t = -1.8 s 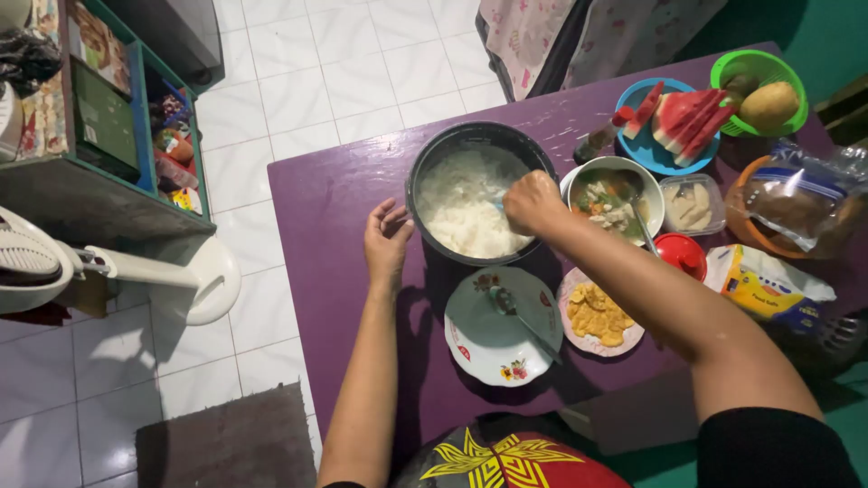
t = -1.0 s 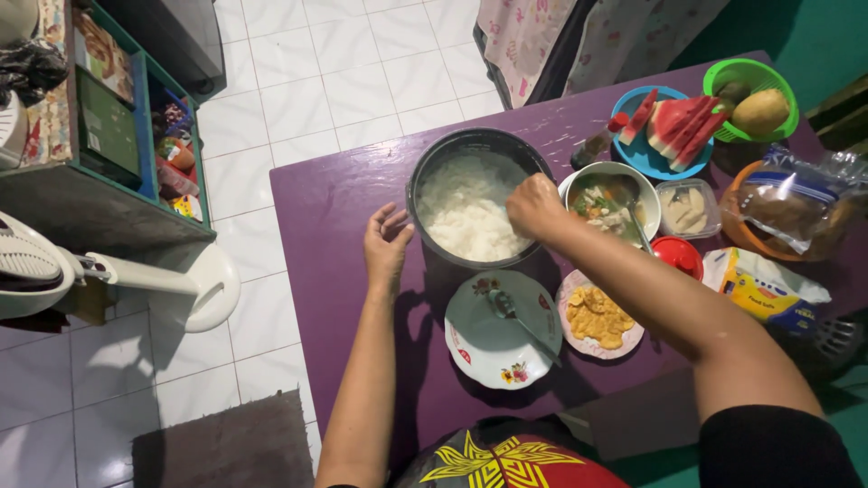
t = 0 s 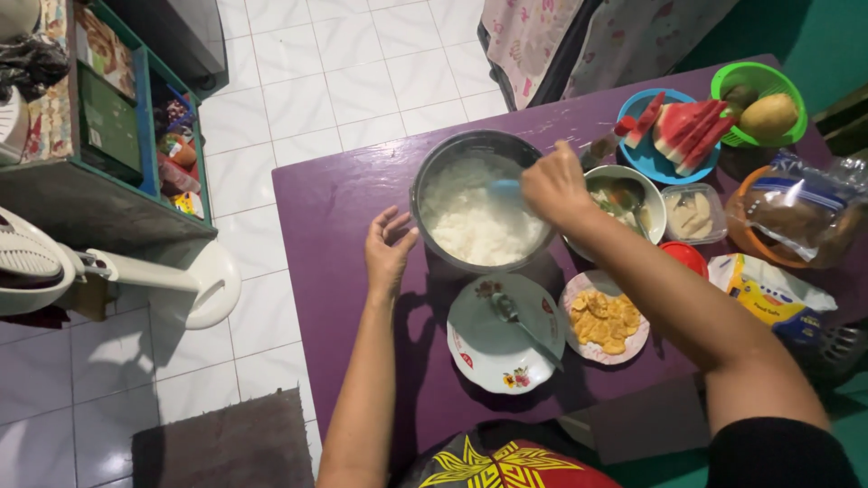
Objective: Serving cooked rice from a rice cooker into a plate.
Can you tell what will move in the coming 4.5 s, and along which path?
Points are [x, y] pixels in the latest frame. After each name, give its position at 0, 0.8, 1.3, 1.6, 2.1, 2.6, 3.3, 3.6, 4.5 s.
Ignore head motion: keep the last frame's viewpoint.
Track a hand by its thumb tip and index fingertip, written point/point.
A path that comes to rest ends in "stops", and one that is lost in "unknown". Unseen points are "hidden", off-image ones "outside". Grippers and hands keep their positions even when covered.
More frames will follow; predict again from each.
blue rice paddle: [510, 187] [462, 184] [451, 199] [485, 181] [484, 229] [492, 237] [525, 205] [527, 217] [495, 214]
black pot of rice: [484, 201] [484, 201] [484, 201] [484, 201] [484, 201] [484, 201] [486, 200] [490, 198] [462, 203]
left hand: [416, 230]/[396, 208] [415, 230]/[397, 210] [413, 228]/[397, 209] [412, 229]/[399, 212] [413, 228]/[402, 212] [414, 228]/[409, 210] [415, 237]/[413, 219] [417, 230]/[417, 217] [398, 243]/[397, 236]
right hand: [531, 181]/[540, 193] [490, 185]/[467, 185] [478, 197]/[456, 202] [522, 192]/[509, 192] [521, 227]/[509, 228] [522, 237]/[523, 239] [540, 215]/[542, 200] [556, 211]/[571, 181] [564, 182]/[564, 177]

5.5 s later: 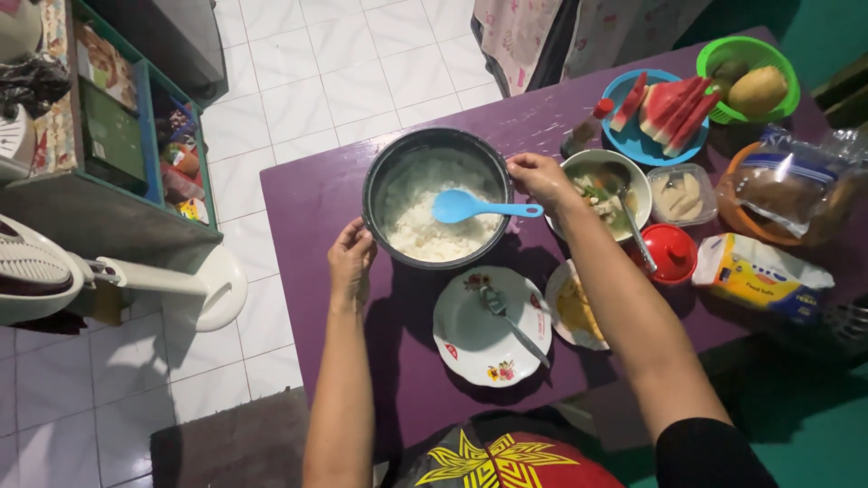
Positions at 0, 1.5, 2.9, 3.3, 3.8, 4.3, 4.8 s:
blue rice paddle: [479, 207] [509, 173] [519, 180] [539, 168] [538, 201] [520, 177] [493, 167]
black pot of rice: [438, 198] [495, 173] stops
left hand: [370, 233]/[366, 217] [429, 225]/[426, 226] [431, 228]/[425, 226] [434, 226]/[427, 226] [431, 226]/[424, 230] [428, 222]/[421, 223] [427, 221]/[419, 222]
right hand: [508, 165]/[504, 167] [523, 181]/[530, 172] [542, 194]/[537, 191] [565, 176]/[563, 177] [565, 203]/[568, 201] [537, 188]/[542, 194] [514, 181]/[516, 184]

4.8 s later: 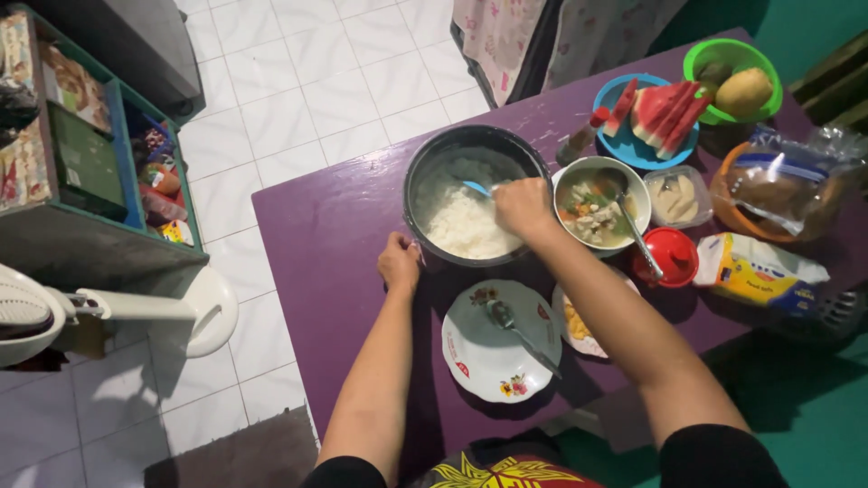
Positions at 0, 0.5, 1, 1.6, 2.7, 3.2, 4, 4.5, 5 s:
blue rice paddle: [479, 188] [460, 190] [453, 177] [461, 176] [462, 165] [470, 193] [474, 192] [473, 235] [486, 211]
right hand: [501, 200]/[503, 201] [480, 199]/[479, 198] [477, 182]/[473, 184] [482, 178]/[481, 183] [493, 177]/[487, 173] [495, 189]/[491, 187] [489, 185]/[491, 188] [492, 223]/[492, 226] [517, 204]/[511, 202]

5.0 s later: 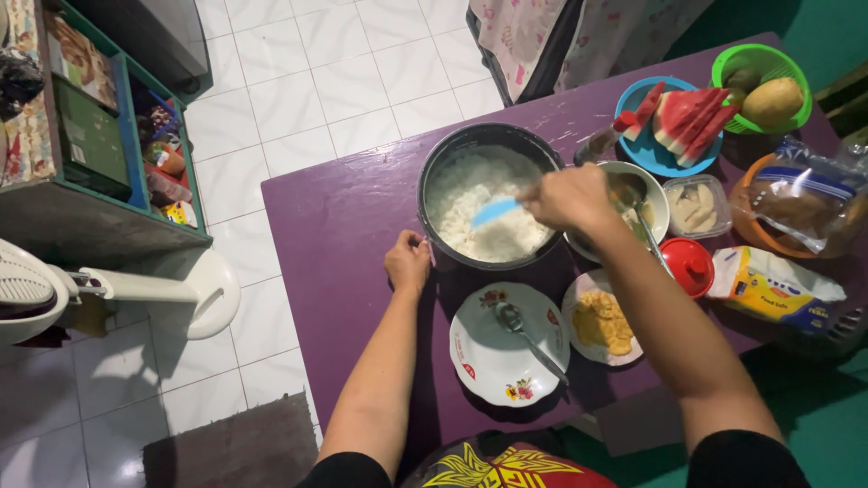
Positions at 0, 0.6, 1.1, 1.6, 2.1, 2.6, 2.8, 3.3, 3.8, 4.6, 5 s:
blue rice paddle: [498, 210] [509, 201] [507, 233] [526, 206] [527, 206] [528, 220] [536, 194] [522, 189] [508, 185] [473, 216] [483, 163]
right hand: [530, 204]/[524, 202] [534, 191]/[531, 195] [528, 219]/[531, 224] [554, 199]/[562, 203] [546, 187]/[551, 194] [545, 204]/[548, 210] [562, 188]/[565, 189] [532, 204]/[535, 201] [532, 189]/[535, 192] [498, 226]/[498, 225] [512, 170]/[503, 171]

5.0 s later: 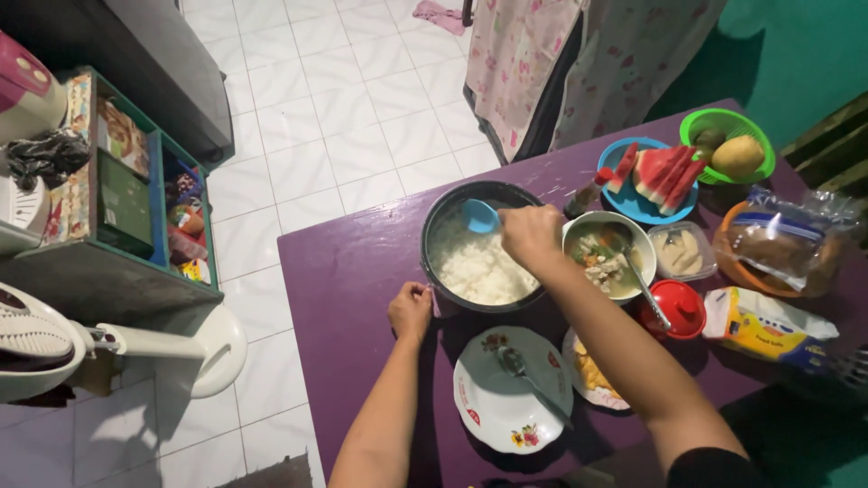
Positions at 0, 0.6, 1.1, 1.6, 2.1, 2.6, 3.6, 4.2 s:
blue rice paddle: [483, 217] [502, 221] [481, 240] [487, 229] [515, 240] [504, 229] stops
left hand: [428, 288]/[422, 290] [400, 265]/[402, 265] [421, 255]/[422, 257] [416, 267]/[422, 268] [412, 281]/[421, 282] [445, 338]/[443, 344] [469, 337]/[467, 331] [483, 328]/[482, 322]
right hand: [510, 223]/[502, 224] [523, 229]/[520, 227] [507, 238]/[494, 241] [516, 226]/[505, 228] [557, 215]/[541, 214] [605, 385]/[609, 388] [654, 347]/[656, 345] [666, 315]/[733, 292]

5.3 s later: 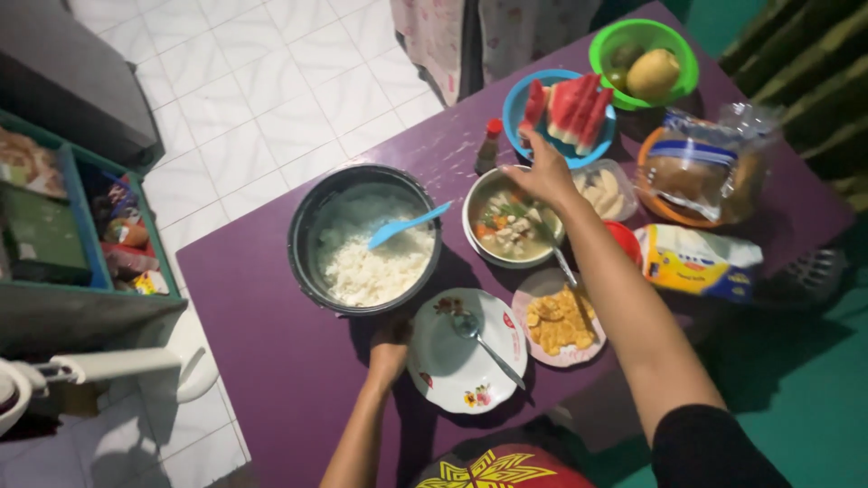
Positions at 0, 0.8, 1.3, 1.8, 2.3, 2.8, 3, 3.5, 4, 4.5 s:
metal soup ladle: [560, 258] [560, 258] [560, 258] [560, 258] [560, 258] [537, 231] [543, 239] [529, 258] [550, 228] [540, 221]
blue plate of watermelon: [559, 119] [559, 119] [552, 118] [541, 119] [541, 131] stops
left hand: [409, 326]/[410, 315] [395, 319]/[401, 331] [398, 325]/[399, 342] [396, 321]/[399, 334] [401, 324]/[404, 334] [405, 335]/[404, 329] [407, 335]/[404, 334] [406, 336]/[404, 337] stops
right hand: [507, 168]/[519, 129] [487, 157]/[470, 132] [511, 150]/[522, 144] [530, 171]/[525, 163] [548, 194]/[558, 191] [554, 252]/[558, 251] [563, 267]/[561, 254] [551, 291]/[548, 277] [560, 253]/[560, 238] [555, 239]/[552, 227]

